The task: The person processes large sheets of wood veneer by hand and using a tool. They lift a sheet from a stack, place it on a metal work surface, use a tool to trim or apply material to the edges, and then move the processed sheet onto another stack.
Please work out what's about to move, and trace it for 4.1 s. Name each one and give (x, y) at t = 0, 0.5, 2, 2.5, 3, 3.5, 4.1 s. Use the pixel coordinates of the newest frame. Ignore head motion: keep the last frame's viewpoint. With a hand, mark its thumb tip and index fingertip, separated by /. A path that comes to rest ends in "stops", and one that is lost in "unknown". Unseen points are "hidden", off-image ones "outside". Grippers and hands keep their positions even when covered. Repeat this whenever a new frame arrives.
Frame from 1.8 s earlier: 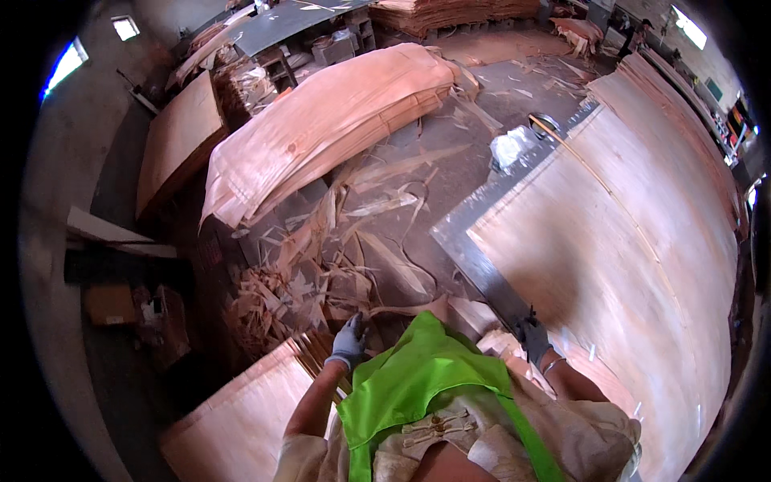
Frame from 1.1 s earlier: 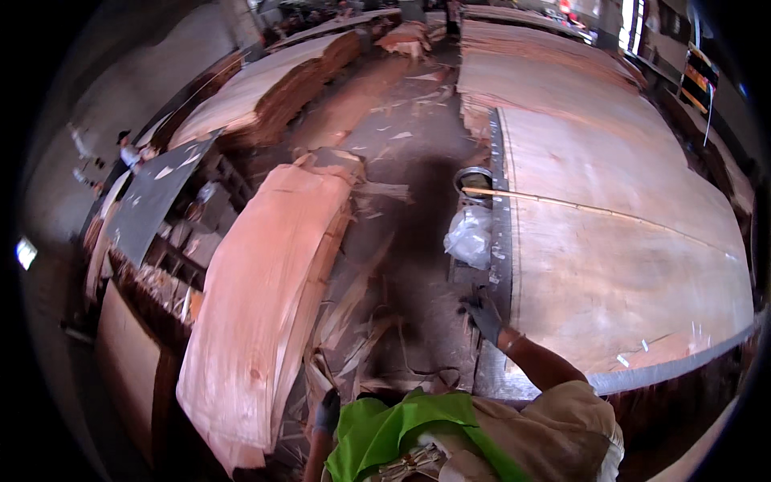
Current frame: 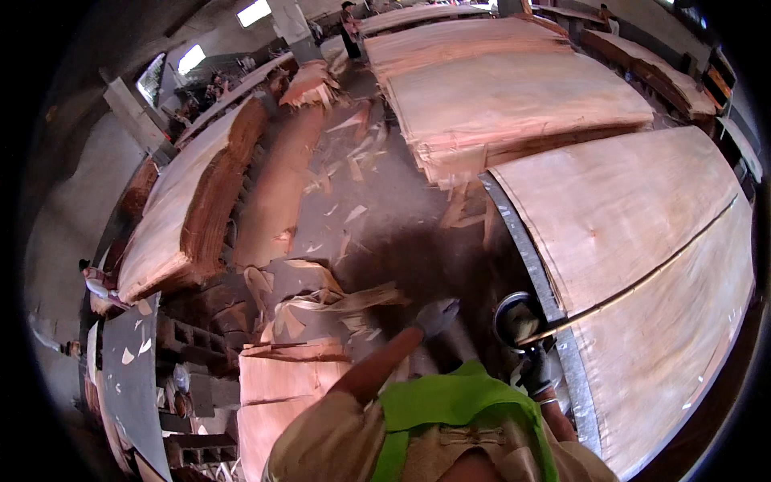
long bamboo stick: (644, 280) (656, 267) hidden hidden hidden hidden hidden
large taped veneer sheet: (644, 265) (644, 265) (662, 294) (651, 294) (656, 323) (669, 371) (683, 459)
small dark knife: hidden hidden hidden hidden (592, 339) outside hidden
left hand: (448, 312)/(448, 302) (490, 193)/(479, 184) (584, 348)/(592, 343) (504, 304)/(509, 315) (490, 379)/(496, 391) (503, 457)/(502, 459) outside
right hand: (537, 344)/(526, 340) (549, 366)/(545, 367) (499, 300)/(496, 298) (531, 298)/(534, 300) (577, 338)/(575, 350) outside unknown

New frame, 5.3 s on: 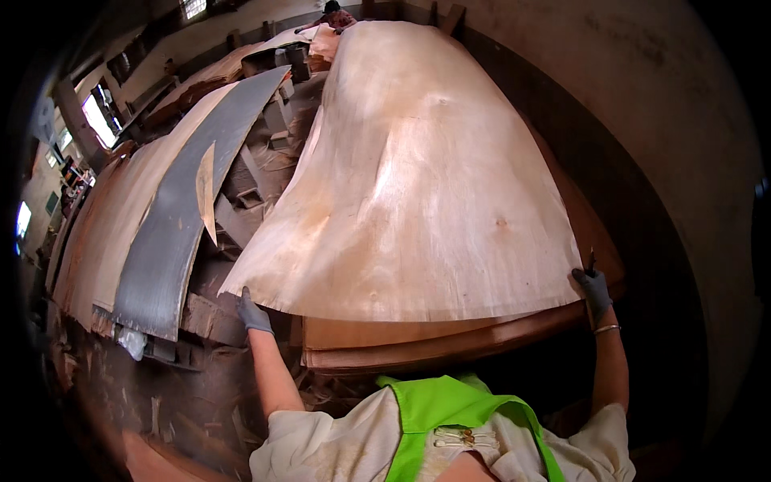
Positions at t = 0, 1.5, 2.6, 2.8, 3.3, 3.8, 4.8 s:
large taped veneer sheet: (416, 181) (451, 188) (444, 229) (441, 241) (479, 277) (477, 242) (423, 193)
small dark knife: (592, 260) (591, 269) (585, 280) (580, 281) (579, 290) hidden hidden
left hand: (245, 288)/(242, 284) (338, 332)/(332, 330) (340, 338)/(342, 342) (333, 345)/(334, 351) (308, 357)/(315, 361) (408, 340)/(388, 324) (449, 327)/(434, 316)
right hand: (575, 271)/(574, 273) (588, 274)/(593, 273) (582, 285)/(583, 280) (577, 288)/(580, 284) (579, 297)/(582, 292) (581, 301)/(586, 298) (634, 329)/(639, 328)

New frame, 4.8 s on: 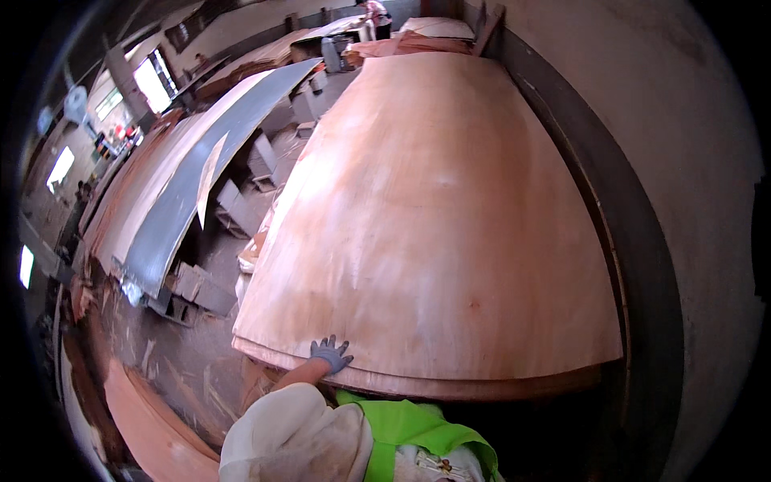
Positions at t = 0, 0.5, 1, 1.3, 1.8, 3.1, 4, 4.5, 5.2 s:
long bamboo stick: (608, 247) (469, 158) (348, 187) (217, 187) (135, 231) (138, 237) (112, 260) (118, 259) (127, 234)
large veneer sheet: (175, 151) (175, 151) (175, 151) (175, 151) (175, 151) (175, 151) (175, 151) (175, 151) (124, 221)
narrow veneer scrap: (208, 175) (208, 175) (208, 175) (208, 175) (208, 175) (228, 226) hidden hidden hidden
small dark knife: hidden (488, 362) (372, 330) (257, 286) hidden hidden (127, 272) (133, 262) (128, 249)
left hand: (351, 358)/(346, 341) (347, 355)/(345, 338) (244, 422)/(241, 414) (201, 396)/(201, 392) (144, 307)/(149, 304) (133, 328)/(134, 333) (108, 323)/(109, 325) (103, 329)/(105, 332) (109, 311)/(108, 313)
right hand: (587, 430)/(595, 431) (479, 359)/(476, 364) (362, 334)/(364, 342) (251, 293)/(255, 300) (148, 292)/(150, 298) (252, 305)/(261, 311) (126, 278)/(129, 279) (132, 266)/(133, 271) (126, 250)/(131, 253)

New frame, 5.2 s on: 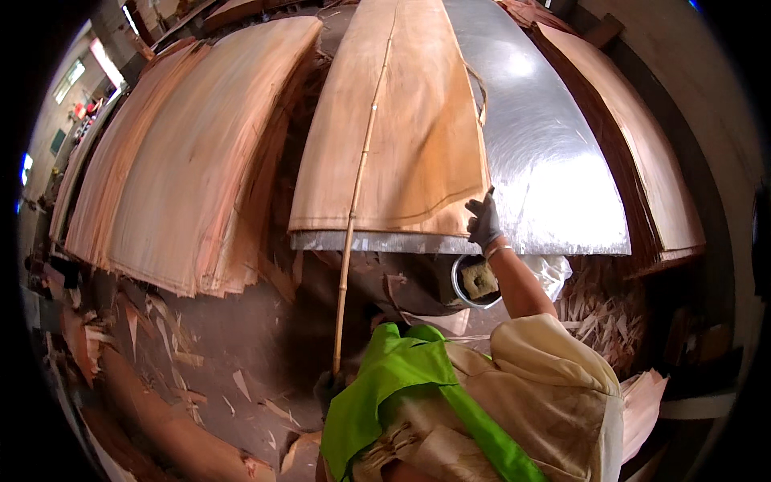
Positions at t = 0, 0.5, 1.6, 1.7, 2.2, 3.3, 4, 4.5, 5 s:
long bamboo stick: (364, 163) (350, 116) (385, 203) (386, 189) hidden hidden hidden (585, 250) (616, 255)
large veneer sheet: (398, 127) (398, 127) (385, 120) (383, 119) (362, 134) (432, 144) (465, 117) (450, 113) (473, 123)
small dark knife: (490, 193) (498, 189) hidden hidden hidden (609, 253) (607, 233) hidden hidden
left hand: (338, 376)/(334, 384) (316, 263)/(316, 273) (376, 258)/(381, 265) (378, 255)/(383, 263) (371, 235)/(384, 251) (339, 244)/(345, 239) (419, 207)/(404, 209) (447, 210)/(445, 208) (464, 222)/(466, 224)
right hand: (489, 195)/(470, 201) (500, 192)/(491, 191) (295, 201)/(301, 202) (308, 192)/(315, 193) (416, 174)/(422, 183) (594, 263)/(594, 268) (600, 237)/(604, 245) (583, 275)/(583, 281) (617, 273)/(617, 272)

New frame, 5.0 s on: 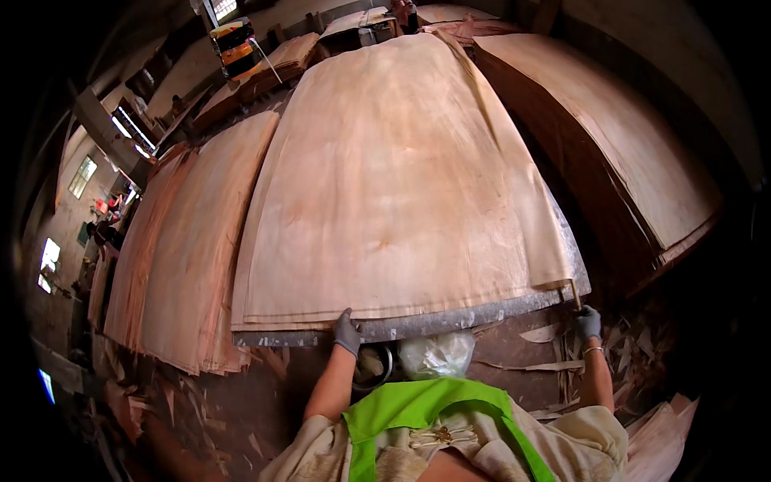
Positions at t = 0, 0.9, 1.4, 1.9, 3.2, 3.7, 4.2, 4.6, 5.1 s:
long bamboo stick: (575, 293) (426, 203) (374, 202) (410, 338) hidden hidden (732, 260) (737, 241) hidden
large veneer sheet: (392, 187) (380, 230) (370, 197) (440, 187) (521, 221) (621, 204) (653, 167) (676, 159) (690, 150)
small dark knife: hidden (482, 326) hidden hidden (533, 278) (671, 238) (729, 212) (732, 202) (728, 188)
left hand: (353, 307)/(356, 309) (277, 304)/(283, 300) (290, 243)/(292, 251) (454, 290)/(449, 284) (502, 368)/(507, 373) (576, 349)/(576, 350) (574, 282)/(582, 276) (604, 256)/(592, 253) (651, 217)/(642, 213)
right hand: (580, 316)/(580, 314) (465, 337)/(471, 343) (402, 351)/(403, 354) (406, 353)/(408, 356) (525, 295)/(526, 295) (680, 273)/(672, 278) (723, 217)/(720, 221) (728, 207)/(726, 210) (726, 191)/(725, 192)

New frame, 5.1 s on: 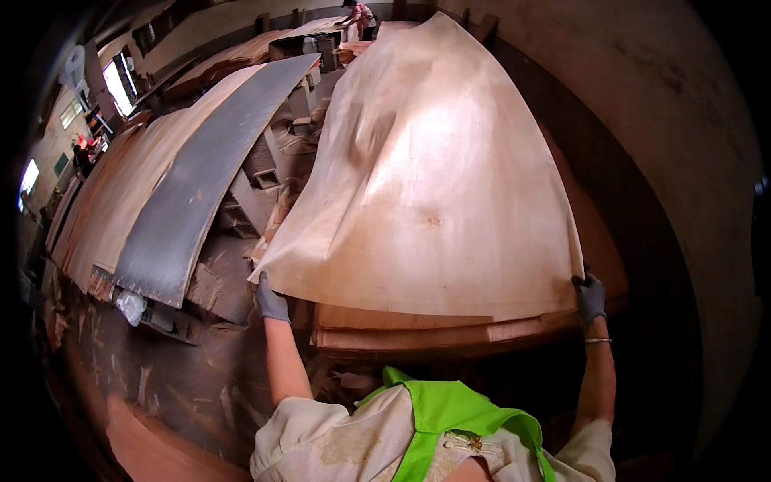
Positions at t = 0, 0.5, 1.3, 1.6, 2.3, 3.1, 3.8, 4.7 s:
large veneer sheet: (428, 187) (465, 181) (483, 195) (473, 193) (457, 220) (460, 245) (488, 273) (503, 212)
small dark knife: (587, 272) (604, 255) (611, 271) (608, 265) (601, 275) (600, 287) (590, 292) (591, 305)
left hand: (264, 273)/(267, 265) (347, 280)/(343, 276) (369, 320)/(356, 319) (338, 315)/(332, 310) (344, 322)/(346, 322) (341, 331)/(345, 329) (320, 337)/(324, 346) (494, 334)/(486, 317)
right hand: (574, 277)/(577, 280) (602, 261)/(605, 265) (612, 278)/(617, 281) (607, 272)/(611, 273) (602, 277)/(602, 278) (599, 291)/(599, 287) (590, 298)/(596, 295) (594, 306)/(596, 301)

